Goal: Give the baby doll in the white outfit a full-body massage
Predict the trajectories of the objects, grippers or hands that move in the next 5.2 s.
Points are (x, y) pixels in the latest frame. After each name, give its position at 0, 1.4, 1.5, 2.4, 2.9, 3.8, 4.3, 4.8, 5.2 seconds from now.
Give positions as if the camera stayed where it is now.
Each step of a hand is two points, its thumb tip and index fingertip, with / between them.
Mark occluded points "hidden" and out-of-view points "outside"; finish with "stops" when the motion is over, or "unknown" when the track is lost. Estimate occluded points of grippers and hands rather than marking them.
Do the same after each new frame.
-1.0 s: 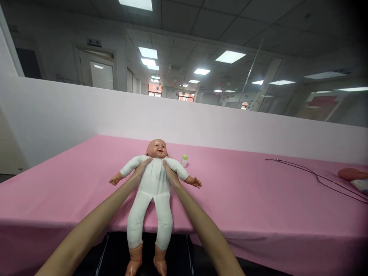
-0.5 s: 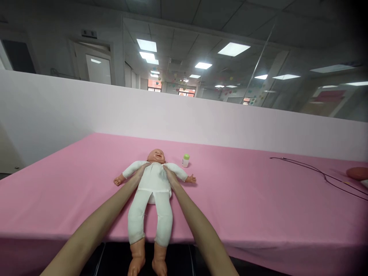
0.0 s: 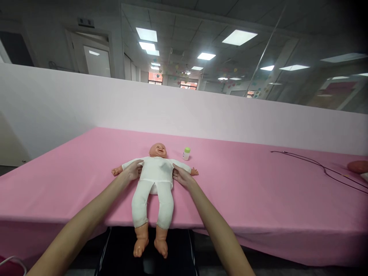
left hand: (140, 162)/(139, 167) (135, 183)/(133, 177) (134, 196)/(133, 190) (146, 250)/(144, 226) (161, 195)/(163, 196) unknown
right hand: (171, 162)/(169, 166) (184, 166)/(188, 168) (186, 167)/(191, 169) (188, 166)/(193, 169) (187, 156)/(189, 152) (177, 151)/(177, 145) (155, 151)/(153, 140) (154, 142)/(154, 135) (163, 145)/(164, 145)

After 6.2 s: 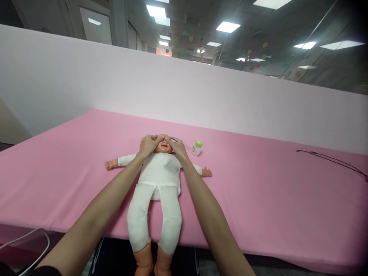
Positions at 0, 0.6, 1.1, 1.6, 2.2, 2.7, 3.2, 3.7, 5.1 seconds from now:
left hand: (164, 136)/(161, 140) (161, 135)/(160, 143) (161, 148)/(160, 139) (161, 142)/(159, 137) (157, 139)/(159, 140) (126, 170)/(125, 162) (129, 148)/(125, 144) (143, 160)/(150, 158) (137, 151)/(135, 154)
right hand: (166, 138)/(166, 139) (169, 137)/(167, 141) (165, 152)/(164, 138) (165, 151)/(164, 139) (170, 152)/(166, 139) (204, 181)/(203, 171) (200, 159)/(203, 156) (180, 165)/(176, 160) (189, 160)/(190, 161)

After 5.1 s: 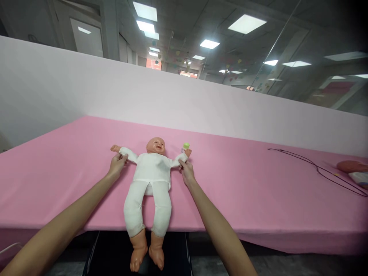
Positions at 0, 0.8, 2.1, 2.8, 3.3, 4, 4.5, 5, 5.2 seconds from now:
left hand: (131, 152)/(128, 155) (131, 152)/(128, 154) (136, 158)/(137, 154) (139, 161)/(141, 157) (136, 157)/(135, 153) (134, 154)/(132, 153) (134, 155)/(132, 152) (141, 162)/(142, 158) (138, 158)/(137, 153)
right hand: (178, 159)/(179, 160) (178, 158)/(180, 159) (171, 165)/(171, 160) (170, 168)/(168, 163) (170, 167)/(169, 162) (173, 162)/(174, 160) (173, 163)/(173, 160) (168, 170)/(166, 165) (171, 165)/(170, 160)

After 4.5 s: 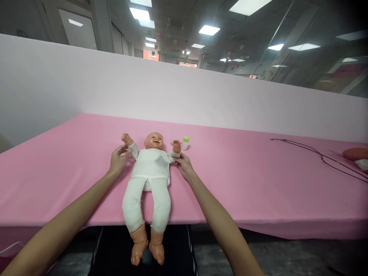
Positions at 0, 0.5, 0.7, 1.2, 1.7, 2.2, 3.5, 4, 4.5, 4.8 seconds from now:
left hand: (132, 150)/(131, 148) (139, 157)/(140, 153) (136, 153)/(136, 149) (139, 157)/(139, 152) (126, 148)/(114, 141) (117, 150)/(119, 149) unknown
right hand: (172, 157)/(173, 154) (167, 164)/(165, 159) (170, 160)/(170, 154) (167, 163)/(165, 159) (178, 151)/(180, 151) (189, 154)/(193, 153) (176, 136)/(176, 128) (126, 182)/(136, 150) (135, 178)/(141, 150) (163, 158)/(164, 151)

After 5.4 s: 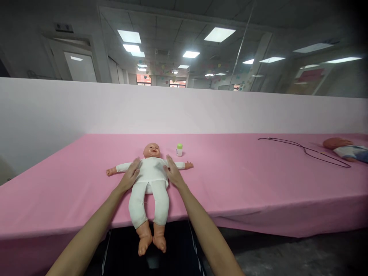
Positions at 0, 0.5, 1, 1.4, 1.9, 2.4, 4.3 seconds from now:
left hand: (139, 169)/(140, 159) (132, 169)/(125, 164) (135, 170)/(135, 166) (119, 174)/(115, 174) (125, 158)/(127, 161) (135, 156)/(133, 155) (135, 171)/(134, 170)
right hand: (163, 165)/(166, 156) (172, 166)/(176, 162) (167, 166)/(167, 164) (185, 164)/(191, 166) (179, 161)/(187, 159) (178, 161)/(180, 158) (170, 168)/(168, 166)

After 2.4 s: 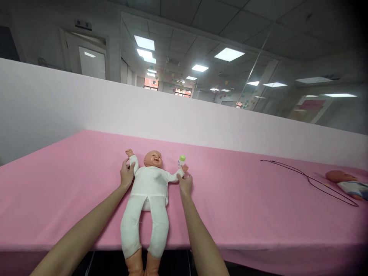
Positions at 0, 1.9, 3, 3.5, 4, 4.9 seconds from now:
left hand: (134, 162)/(132, 160) (133, 180)/(131, 178) (133, 182)/(129, 180) (138, 162)/(134, 171) (133, 182)/(131, 180) (136, 175)/(136, 172)
right hand: (179, 173)/(182, 170) (170, 181)/(169, 178) (170, 182)/(169, 181) (167, 170)/(169, 177) (169, 182)/(168, 180) (168, 179)/(167, 176)

